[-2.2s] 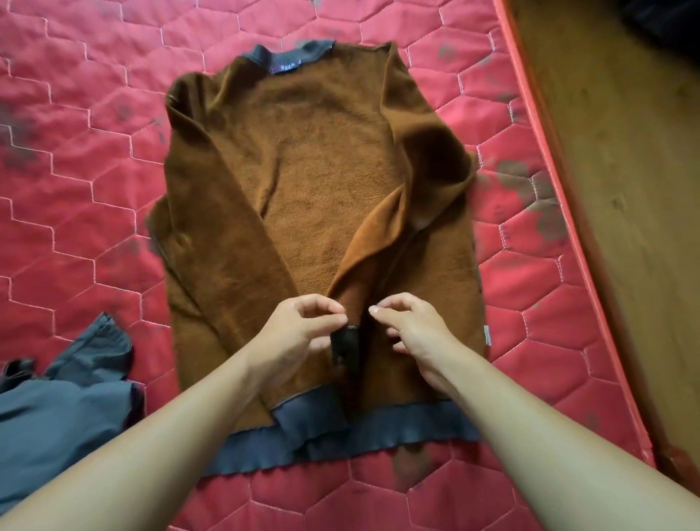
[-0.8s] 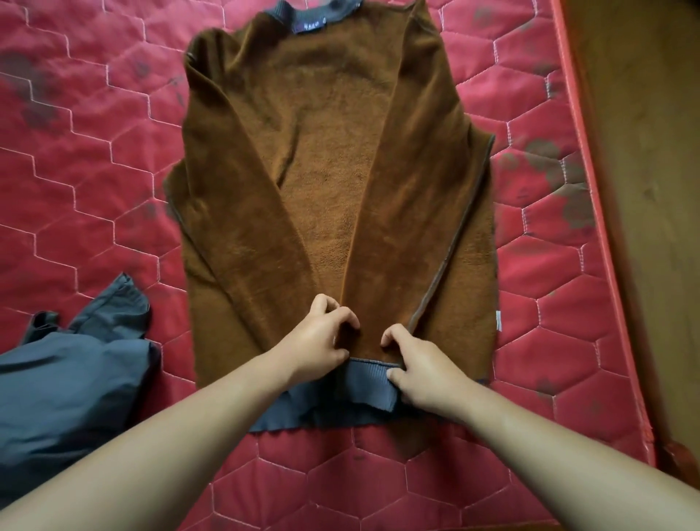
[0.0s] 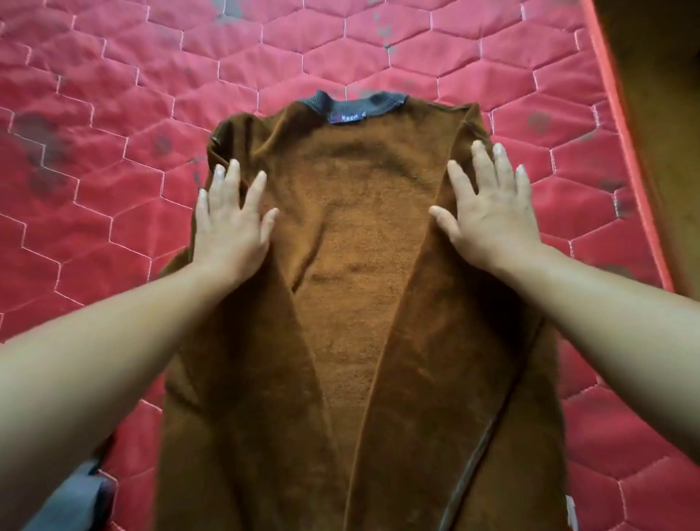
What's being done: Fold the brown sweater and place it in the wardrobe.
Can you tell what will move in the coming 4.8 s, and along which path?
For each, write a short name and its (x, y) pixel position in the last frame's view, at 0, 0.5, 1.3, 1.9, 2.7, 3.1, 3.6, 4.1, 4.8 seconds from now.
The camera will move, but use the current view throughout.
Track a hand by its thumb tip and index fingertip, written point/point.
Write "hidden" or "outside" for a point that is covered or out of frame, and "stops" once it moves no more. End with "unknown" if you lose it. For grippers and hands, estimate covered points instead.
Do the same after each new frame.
brown sweater: (355, 328) (354, 294) (355, 277) (351, 303) (348, 346) (351, 368) (336, 308) (351, 221) (355, 202)
left hand: (272, 211)/(257, 175) (232, 134)/(225, 126) (273, 156)/(260, 124) (293, 392)/(281, 338) outside outside (230, 452)/(252, 448) (238, 132)/(265, 132) (302, 195)/(293, 158)
right hand: (435, 208)/(459, 165) (444, 142)/(454, 128) (398, 151)/(414, 115) (389, 400)/(396, 343) outside outside (489, 474)/(463, 461) (450, 117)/(430, 106) (391, 192)/(403, 158)

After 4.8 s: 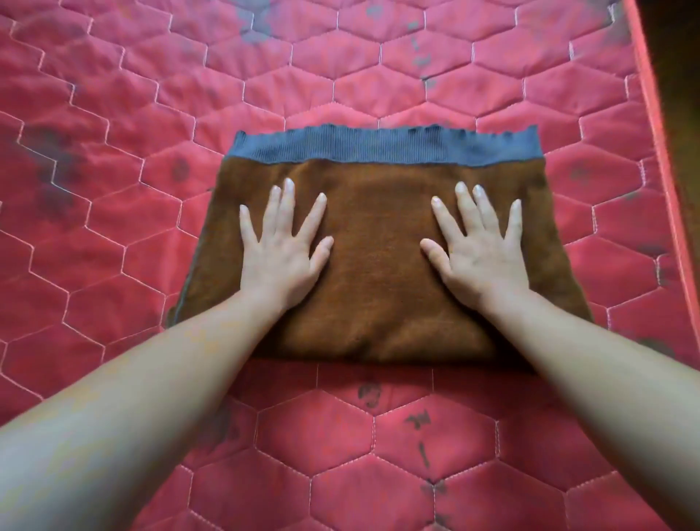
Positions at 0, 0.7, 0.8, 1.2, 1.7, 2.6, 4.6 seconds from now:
brown sweater: (383, 250) (381, 312) (379, 348) (381, 522) (388, 523) (383, 518) outside
left hand: (328, 240)/(320, 198) (247, 385)/(281, 347) (237, 434)/(277, 391) outside outside/(289, 516) (339, 456)/(330, 394) outside
right hand: (424, 245)/(437, 205) (496, 407)/(447, 358) (504, 464)/(456, 409) outside outside/(445, 523) (386, 451)/(400, 384) outside

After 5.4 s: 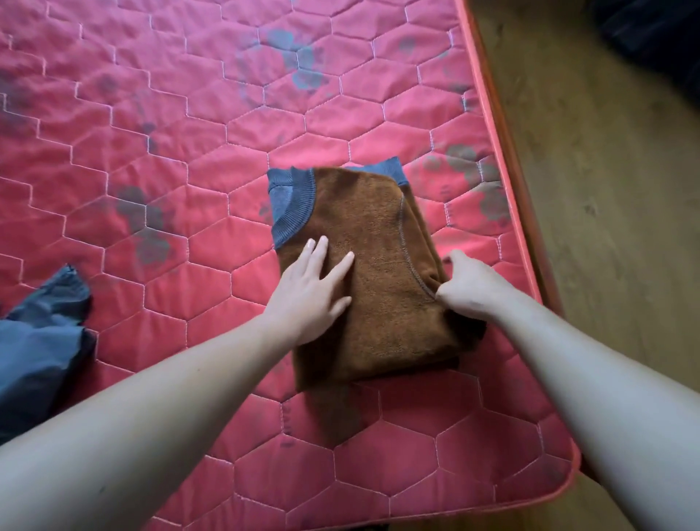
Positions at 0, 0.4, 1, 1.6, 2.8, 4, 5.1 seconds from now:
brown sweater: (370, 274) (359, 271) (354, 272) (356, 269) (272, 310) hidden hidden
left hand: (346, 297)/(346, 252) (333, 279)/(324, 239) (333, 295)/(315, 256) (345, 331)/(331, 290) (196, 282)/(149, 245) unknown
right hand: (441, 291)/(446, 272) (373, 278)/(385, 235) (355, 232)/(365, 196) (379, 266)/(396, 227) (295, 245)/(333, 209) unknown

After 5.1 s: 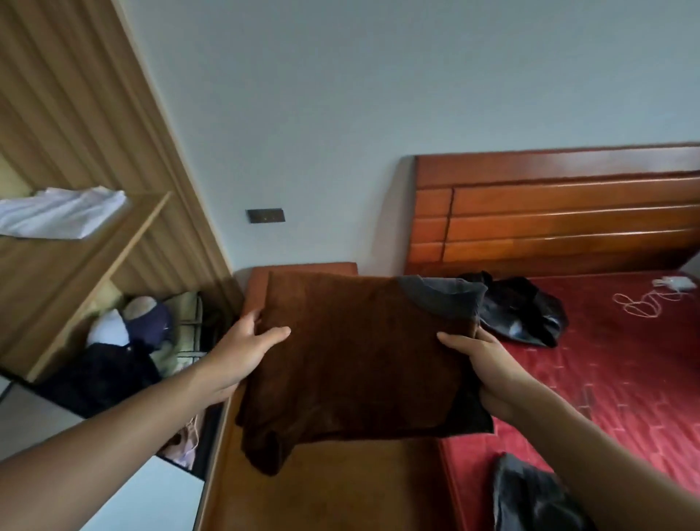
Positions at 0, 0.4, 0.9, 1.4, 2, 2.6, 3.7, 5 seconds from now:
brown sweater: (366, 359) (275, 268) (172, 218) (98, 186) (47, 173) (46, 184) (50, 204) (20, 152)
left hand: (290, 329)/(287, 316) (206, 276)/(198, 271) (108, 242)/(97, 247) (46, 202)/(29, 202) outside outside (26, 210)/(4, 207) outside
right hand: (435, 339)/(433, 325) (320, 243)/(315, 239) (211, 198)/(205, 199) (139, 173)/(140, 176) (87, 177)/(94, 180) (76, 196)/(96, 209) (44, 206)/(39, 198) outside

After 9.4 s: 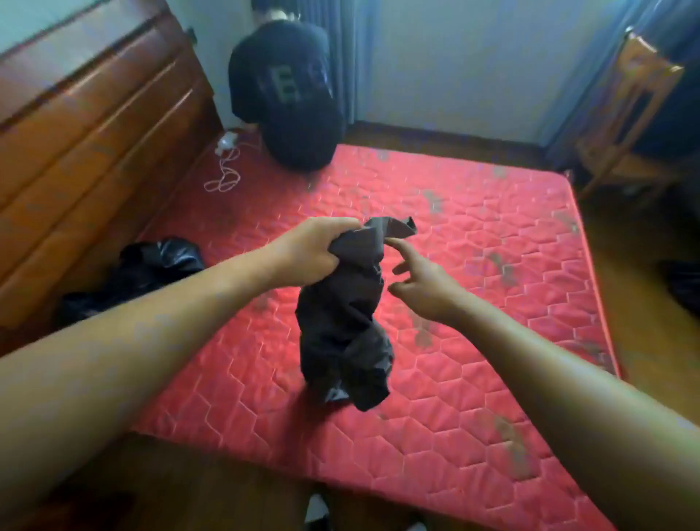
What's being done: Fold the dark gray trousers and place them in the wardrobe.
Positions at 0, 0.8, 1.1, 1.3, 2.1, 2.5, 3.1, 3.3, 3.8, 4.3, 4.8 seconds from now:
dark gray trousers: (345, 312) (386, 223) (427, 219) (441, 223) (485, 230) (477, 233) (527, 226) (503, 225) (392, 199) (367, 194) (415, 187)
left hand: (326, 258)/(355, 255) (233, 81)/(225, 22) outside outside (468, 67)/(500, 33) (508, 101)/(555, 91) (573, 50)/outside (585, 81)/(615, 53) outside outside outside
right hand: (392, 289)/(386, 242) (506, 163)/(559, 126) (690, 104)/outside outside outside outside (687, 74)/outside (684, 91)/(696, 58) (522, 225)/(530, 218) (566, 66)/(578, 72) outside

